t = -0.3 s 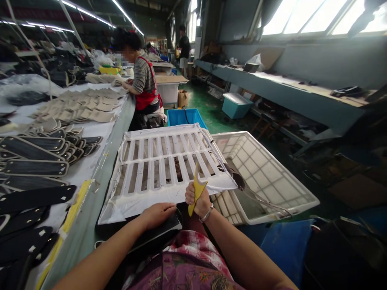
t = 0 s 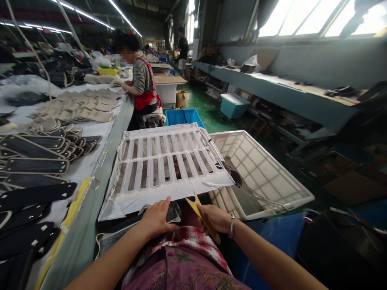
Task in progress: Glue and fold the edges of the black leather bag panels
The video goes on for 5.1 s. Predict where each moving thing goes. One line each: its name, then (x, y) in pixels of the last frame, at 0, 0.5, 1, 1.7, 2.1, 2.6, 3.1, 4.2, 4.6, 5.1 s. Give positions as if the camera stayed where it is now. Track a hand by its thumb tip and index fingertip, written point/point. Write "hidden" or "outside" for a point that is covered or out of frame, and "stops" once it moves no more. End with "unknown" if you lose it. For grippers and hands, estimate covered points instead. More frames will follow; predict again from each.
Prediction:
yellow forked plastic tool: (204, 218) (190, 221) (189, 220) (188, 218) (189, 217) (185, 218) (184, 220) (198, 201) (190, 195) (182, 188)
left hand: (176, 228)/(169, 197) (170, 221)/(175, 195) (167, 219)/(177, 200) (167, 222)/(176, 197) (163, 221)/(176, 197) (164, 220)/(175, 196) (164, 217)/(175, 197) (171, 232)/(165, 200) (171, 228)/(165, 202) (172, 227)/(168, 202)
right hand: (198, 202)/(198, 214) (189, 223)/(192, 221) (186, 218)/(189, 219) (186, 216)/(190, 218) (185, 216)/(188, 219) (183, 216)/(187, 215) (181, 216)/(185, 218) (190, 207)/(193, 206) (181, 195)/(184, 199) (175, 188)/(178, 189)

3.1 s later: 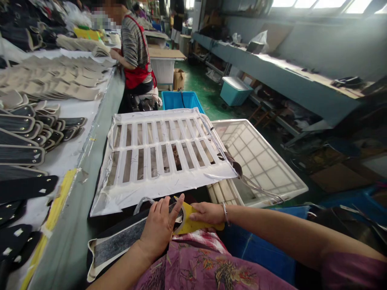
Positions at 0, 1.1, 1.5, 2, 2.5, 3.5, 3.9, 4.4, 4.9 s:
yellow forked plastic tool: (191, 220) (209, 202) (200, 195) (189, 186) (183, 193) (120, 224) (104, 224) (97, 227) (110, 230)
black leather bag with grey base: (132, 238) (133, 237) (134, 235) (134, 234) (135, 234) (137, 237) (133, 229) (145, 224) (149, 223)
left hand: (167, 217)/(182, 196) (176, 232)/(169, 198) (176, 229)/(169, 200) (177, 228)/(172, 200) (179, 236)/(172, 203) (69, 256)/(105, 231) (55, 265)/(101, 230) (82, 261)/(105, 242) (88, 262)/(103, 244)
right hand: (188, 217)/(191, 217) (200, 209)/(202, 207) (190, 196)/(192, 199) (183, 187)/(183, 186) (175, 199)/(177, 202) (96, 220)/(117, 213) (68, 238)/(98, 224) (63, 255)/(90, 236) (75, 248)/(103, 233)

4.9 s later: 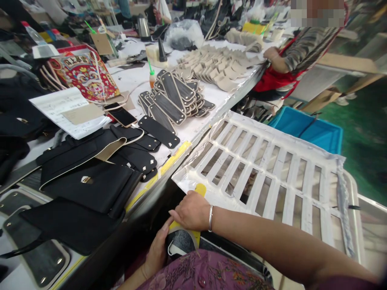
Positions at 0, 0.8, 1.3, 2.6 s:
yellow forked plastic tool: (190, 224) (194, 226) (197, 236) (172, 289)
black leather bag with grey base: (215, 251) (214, 252) (216, 264) (212, 270)
left hand: (164, 224)/(173, 217) (172, 221)/(181, 211) (181, 221)/(189, 213) (165, 222)/(187, 221)
right hand: (169, 213)/(182, 215) (173, 210)/(189, 216) (179, 213)/(189, 219) (176, 263)/(163, 278)

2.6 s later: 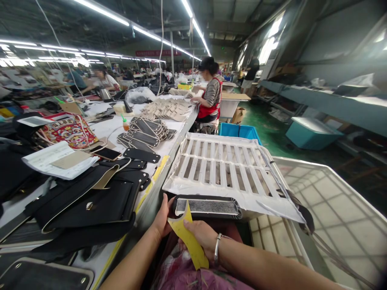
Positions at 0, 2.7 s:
yellow forked plastic tool: (188, 235) (191, 223)
left hand: (170, 194)/(182, 193) (193, 195)/(187, 196)
right hand: (185, 219)/(180, 232) (188, 212)/(186, 221)

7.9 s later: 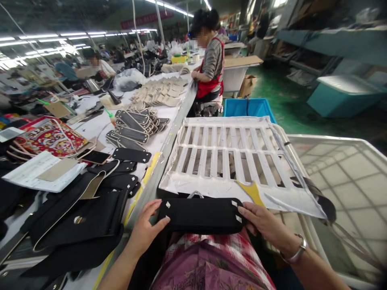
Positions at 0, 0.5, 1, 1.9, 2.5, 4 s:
black leather panel with metal studs: (201, 214) (205, 210) (200, 203) (205, 207) (209, 207) (214, 206)
left hand: (167, 216)/(164, 204) (173, 222)/(163, 203) (172, 225)/(169, 204) (171, 232)/(176, 203) (174, 227)/(169, 200) (167, 223)/(169, 202)
right hand: (236, 207)/(243, 218) (245, 205)/(246, 214) (239, 201)/(242, 210) (242, 203)/(245, 212) (245, 205)/(249, 211) (252, 208)/(254, 213)

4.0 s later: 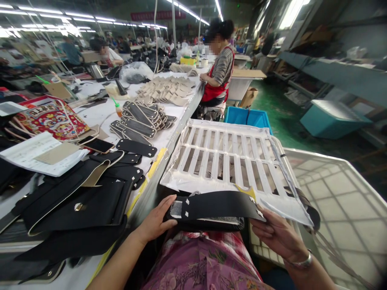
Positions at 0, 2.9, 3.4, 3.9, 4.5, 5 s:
black leather bag with grey base: (206, 222) (206, 205) (203, 204) (206, 208) stops
black leather panel with metal studs: (223, 205) (208, 210) (205, 209) (207, 212) stops
left hand: (174, 217)/(176, 197) (175, 198)/(168, 209) (174, 200)/(167, 207) stops

